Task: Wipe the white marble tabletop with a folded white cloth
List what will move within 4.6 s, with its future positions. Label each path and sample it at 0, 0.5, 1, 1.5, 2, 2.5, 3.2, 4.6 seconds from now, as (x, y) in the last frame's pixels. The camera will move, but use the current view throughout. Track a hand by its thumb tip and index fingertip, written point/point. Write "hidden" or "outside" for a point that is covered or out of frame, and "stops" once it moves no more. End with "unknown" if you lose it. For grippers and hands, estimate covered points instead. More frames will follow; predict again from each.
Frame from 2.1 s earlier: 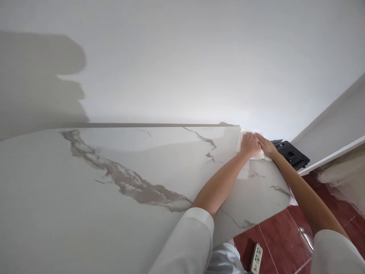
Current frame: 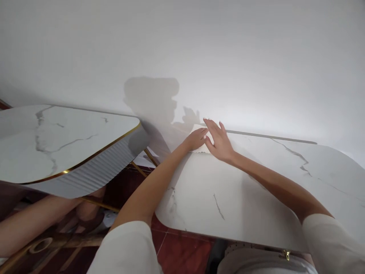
folded white cloth: hidden (208, 138) (206, 138) (202, 139) (185, 166) (175, 203) (197, 157) (216, 148)

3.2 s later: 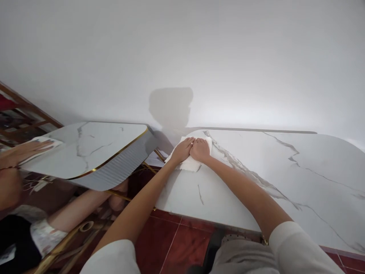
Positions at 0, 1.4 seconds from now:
folded white cloth: (191, 154) (208, 145)
left hand: (192, 145)/(198, 141) (207, 138)/(211, 134)
right hand: (193, 145)/(195, 141) (208, 139)/(209, 135)

